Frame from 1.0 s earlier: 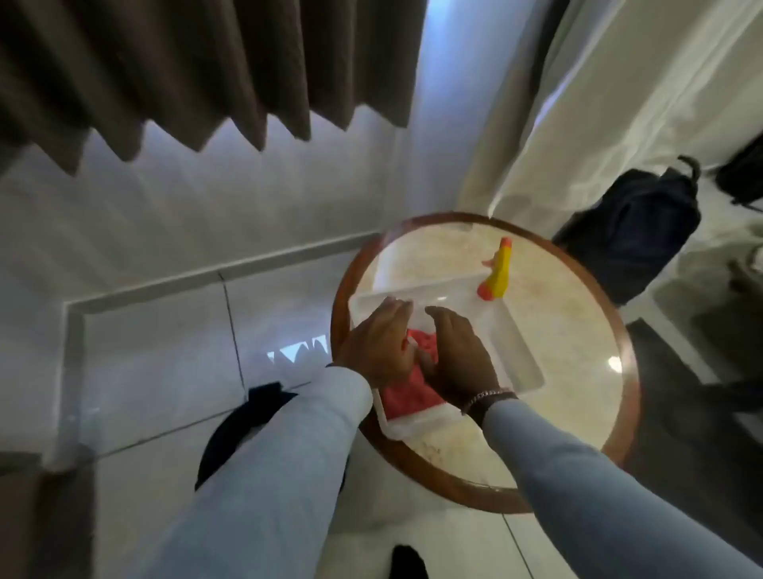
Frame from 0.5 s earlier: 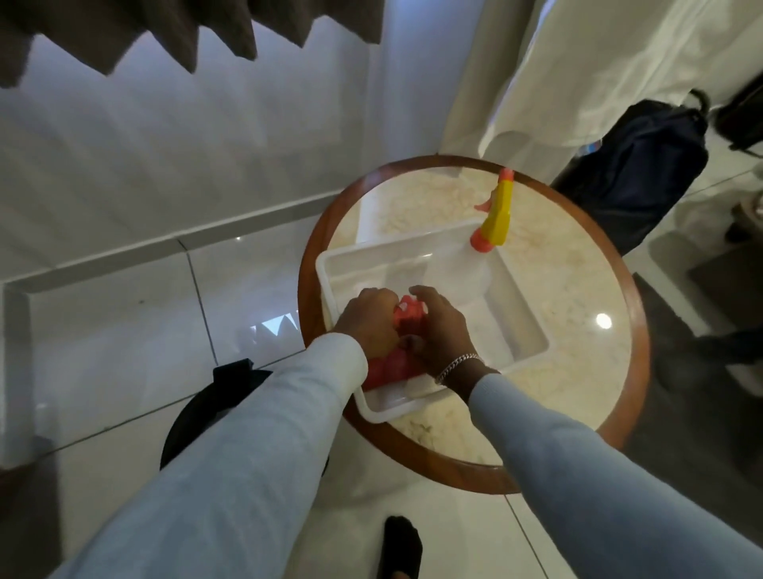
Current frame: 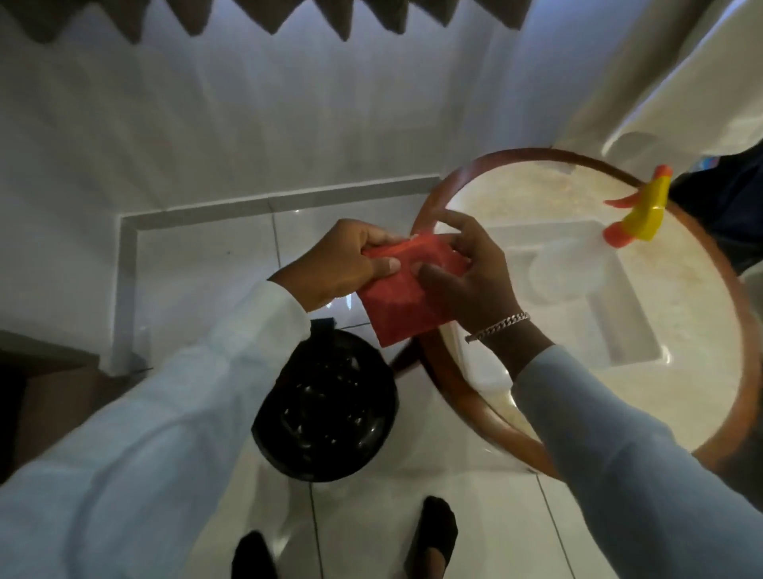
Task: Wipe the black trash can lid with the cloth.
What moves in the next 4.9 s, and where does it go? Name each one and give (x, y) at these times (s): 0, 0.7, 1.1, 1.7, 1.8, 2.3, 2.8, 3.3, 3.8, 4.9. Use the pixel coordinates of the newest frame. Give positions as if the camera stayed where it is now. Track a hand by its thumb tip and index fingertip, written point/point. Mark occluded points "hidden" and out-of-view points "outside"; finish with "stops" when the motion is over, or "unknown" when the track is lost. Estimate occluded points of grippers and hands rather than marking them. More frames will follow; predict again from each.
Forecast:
red cloth: (411, 288) (342, 378) (340, 370) (348, 389) (351, 389) (344, 383) (338, 376) (319, 384) (323, 386) (316, 420)
left hand: (396, 266)/(405, 242) (302, 446)/(274, 367) (301, 454)/(280, 373) (302, 452)/(280, 372) (302, 453)/(281, 373) (304, 449)/(282, 373) (303, 451)/(281, 374) (303, 452)/(282, 373) (362, 404)/(339, 352) (323, 439)/(322, 406)
right hand: (423, 271)/(433, 219) (349, 371)/(356, 348) (331, 370)/(352, 344) (340, 404)/(352, 369) (344, 397)/(365, 370) (332, 388)/(356, 364) (319, 389)/(336, 359) (301, 400)/(305, 374) (355, 362)/(350, 347) (344, 369)/(336, 343)

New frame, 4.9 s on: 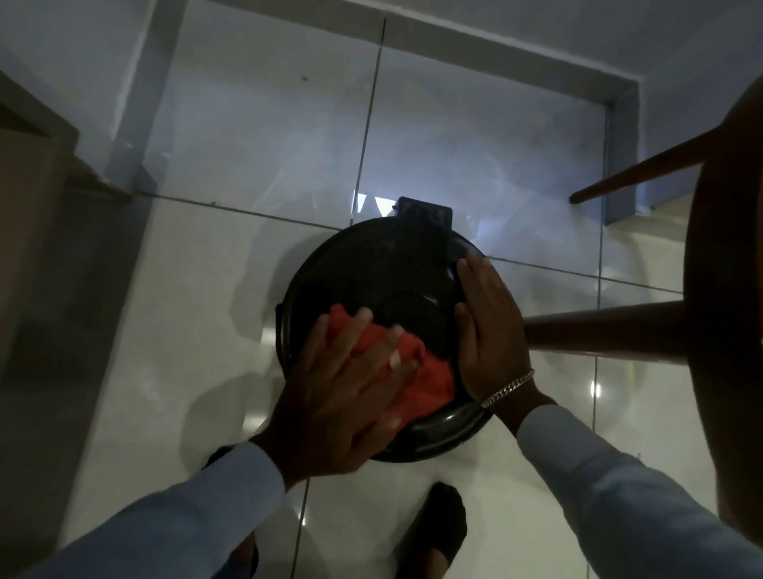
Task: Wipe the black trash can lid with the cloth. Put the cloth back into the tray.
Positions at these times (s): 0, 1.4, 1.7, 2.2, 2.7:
red cloth: (391, 368) (416, 347) (416, 353) (508, 352) outside
left hand: (398, 405)/(410, 351) (417, 376)/(427, 323) (408, 351)/(403, 301) (505, 295)/(535, 291) outside
right hand: (461, 306)/(466, 259) (466, 299)/(479, 260) (502, 316)/(502, 279) (518, 368)/(534, 357) outside

